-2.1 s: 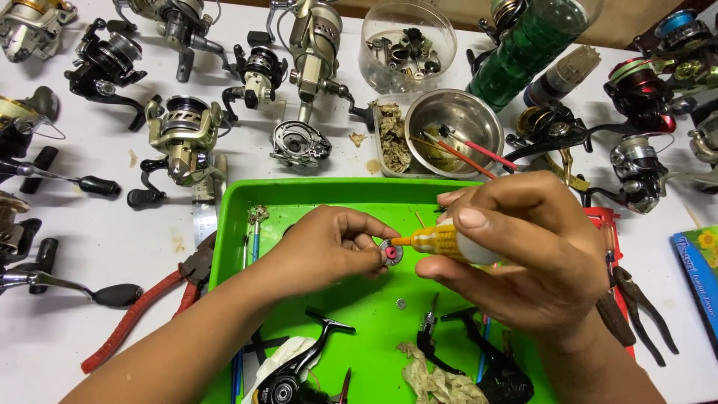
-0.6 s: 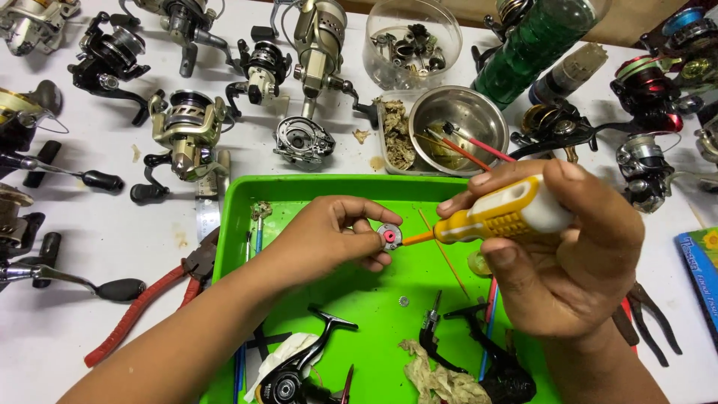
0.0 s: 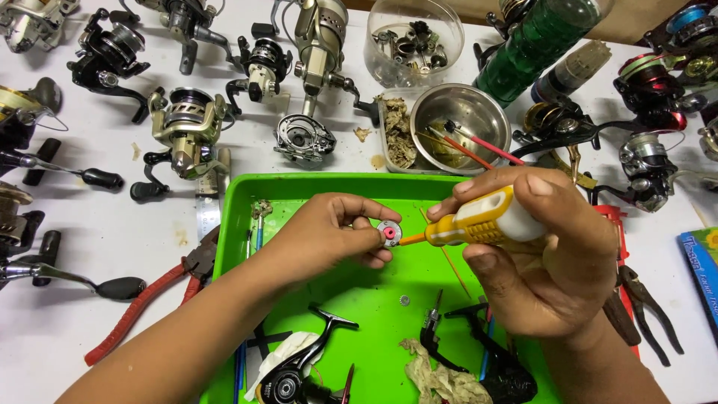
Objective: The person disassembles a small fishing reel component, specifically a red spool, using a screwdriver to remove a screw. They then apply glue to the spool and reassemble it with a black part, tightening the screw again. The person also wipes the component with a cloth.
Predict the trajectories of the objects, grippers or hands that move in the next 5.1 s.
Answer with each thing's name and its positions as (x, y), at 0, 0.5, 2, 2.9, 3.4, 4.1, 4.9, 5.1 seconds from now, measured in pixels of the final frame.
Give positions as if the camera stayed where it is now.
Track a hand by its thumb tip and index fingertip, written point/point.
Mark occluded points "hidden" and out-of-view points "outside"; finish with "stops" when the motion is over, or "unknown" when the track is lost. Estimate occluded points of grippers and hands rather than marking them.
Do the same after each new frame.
yellow and white screwdriver: (476, 222) (471, 223) (486, 204) (482, 215) (471, 232) (470, 233) (478, 211) (475, 212)
right hand: (482, 246)/(536, 192) (477, 246)/(528, 198) (518, 222)/(550, 158) (482, 228)/(528, 185) (478, 254)/(492, 217) (447, 255)/(498, 219) (484, 237)/(511, 180) (529, 241)/(507, 176)

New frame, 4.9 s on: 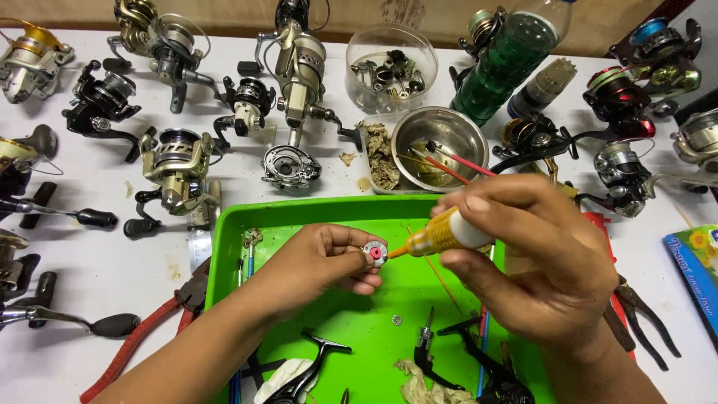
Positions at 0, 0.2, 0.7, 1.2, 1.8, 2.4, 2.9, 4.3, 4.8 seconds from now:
yellow and white screwdriver: (442, 233) (439, 235) (432, 245) (437, 243) (457, 225) (457, 215) (448, 210) (437, 217) (433, 218)
small red and silver round reel part: (375, 254) (375, 252) (375, 253) (376, 255) (374, 244) (360, 221) (352, 211) (339, 201) (335, 198)
left hand: (374, 258)/(385, 249) (372, 257)/(384, 248) (369, 260)/(384, 252) (371, 263)/(386, 255) (373, 252)/(382, 237) (360, 237)/(362, 212) (355, 230)/(354, 203) (343, 218)/(340, 195) (340, 214)/(336, 194)
right hand: (451, 257)/(468, 204) (490, 260)/(463, 201) (427, 266)/(467, 222) (457, 261)/(470, 215) (472, 240)/(502, 189) (489, 209)/(489, 190) (467, 217)/(479, 195) (456, 241)/(462, 208) (451, 241)/(461, 212)

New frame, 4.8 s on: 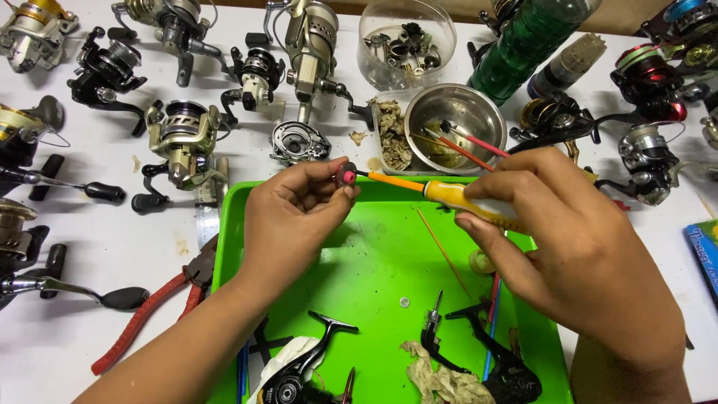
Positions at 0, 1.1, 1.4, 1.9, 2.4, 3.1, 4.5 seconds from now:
yellow and white screwdriver: (451, 196) (434, 201) (444, 196) (462, 198) (479, 200) (462, 221) (467, 232)
small red and silver round reel part: (347, 175) (348, 173) (354, 170) (356, 177) (357, 179) (348, 194) (347, 195)
left hand: (352, 191)/(347, 170) (357, 194)/(344, 171) (349, 183)/(347, 153) (356, 196)/(356, 160) (359, 195)/(361, 145) (331, 170)/(361, 188) (338, 184)/(351, 189)
right hand: (470, 220)/(481, 190) (447, 219)/(452, 195) (460, 210)/(462, 184) (466, 215)/(469, 184) (472, 221)/(477, 188) (459, 230)/(464, 204) (444, 254)/(454, 205)

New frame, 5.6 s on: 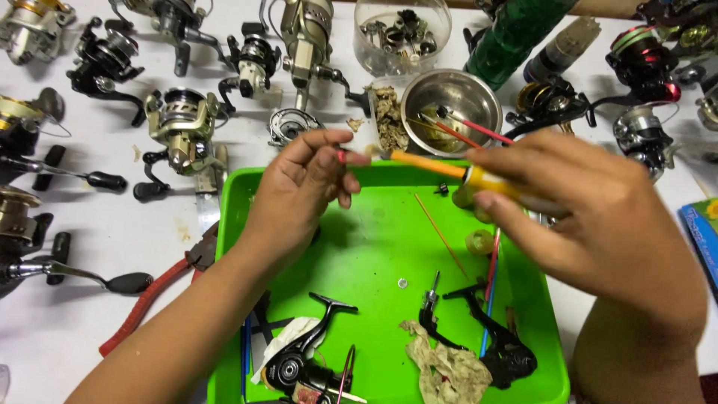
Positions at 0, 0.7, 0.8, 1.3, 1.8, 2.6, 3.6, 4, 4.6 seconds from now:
yellow and white screwdriver: (477, 178) (401, 253) (399, 232) stops
small red and silver round reel part: (341, 157) (371, 172) (372, 174) (383, 188) (386, 188) (388, 195) stops
left hand: (332, 155)/(349, 142) (361, 188)/(376, 152) (365, 191)/(377, 155) (375, 205)/(385, 172) (381, 208)/(385, 174) (389, 207)/(390, 191) (390, 217)/(395, 187) (389, 208)/(391, 201) (392, 212)/(388, 202)
right hand: (479, 203)/(470, 161) (409, 262)/(411, 251) (407, 255)/(403, 233) (393, 196)/(400, 188) (394, 198)/(399, 191) (394, 206)/(399, 198) stops

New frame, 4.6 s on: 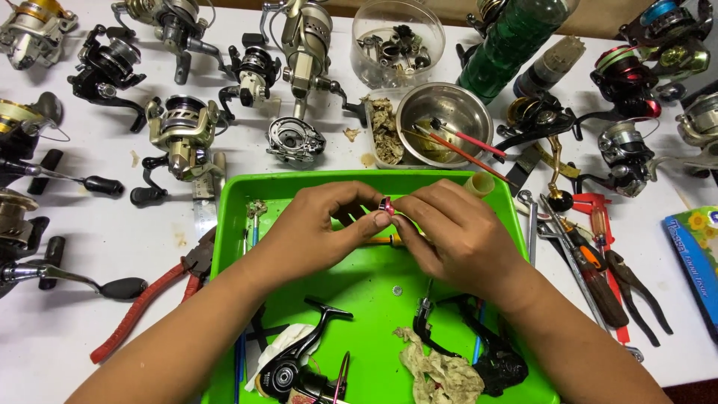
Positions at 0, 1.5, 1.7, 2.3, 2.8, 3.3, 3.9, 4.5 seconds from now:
left hand: (388, 220)/(385, 210) (391, 235)/(391, 193) (391, 228)/(385, 207) (393, 240)/(391, 192) (385, 222)/(390, 201) (386, 223)/(390, 202) (387, 233)/(396, 191) (386, 228)/(394, 198)

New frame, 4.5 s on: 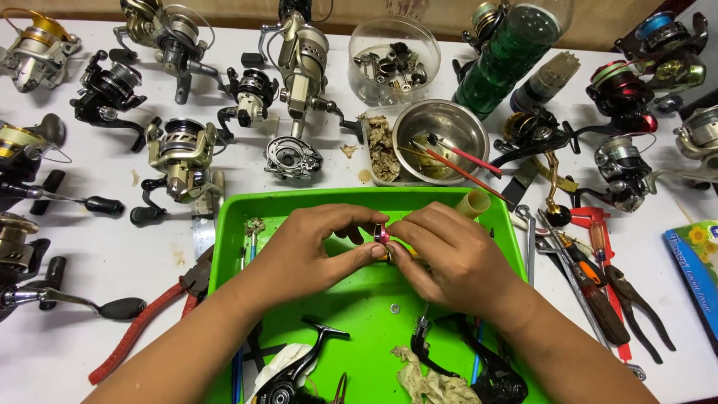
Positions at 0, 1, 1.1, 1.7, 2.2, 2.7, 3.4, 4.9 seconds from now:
small red and silver round reel part: (380, 235) (391, 221) (395, 227) (382, 227) (372, 237) (363, 231) hidden (391, 231)
black and red spool: hidden hidden hidden hidden (289, 255) (291, 254) (374, 236) (362, 250)
left hand: (379, 250)/(387, 220) (397, 246)/(401, 205) (394, 246)/(412, 210) (385, 242)/(396, 216) (325, 264)/(323, 209) (302, 274)/(292, 237) (391, 237)/(376, 208) (361, 247)/(382, 227)
right hand: (389, 239)/(385, 232) (399, 229)/(402, 221) (403, 228)/(398, 215) (391, 227)/(389, 216) (375, 234)/(402, 240) (366, 235)/(409, 247) (388, 242)/(386, 209) (682, 256)/(680, 245)

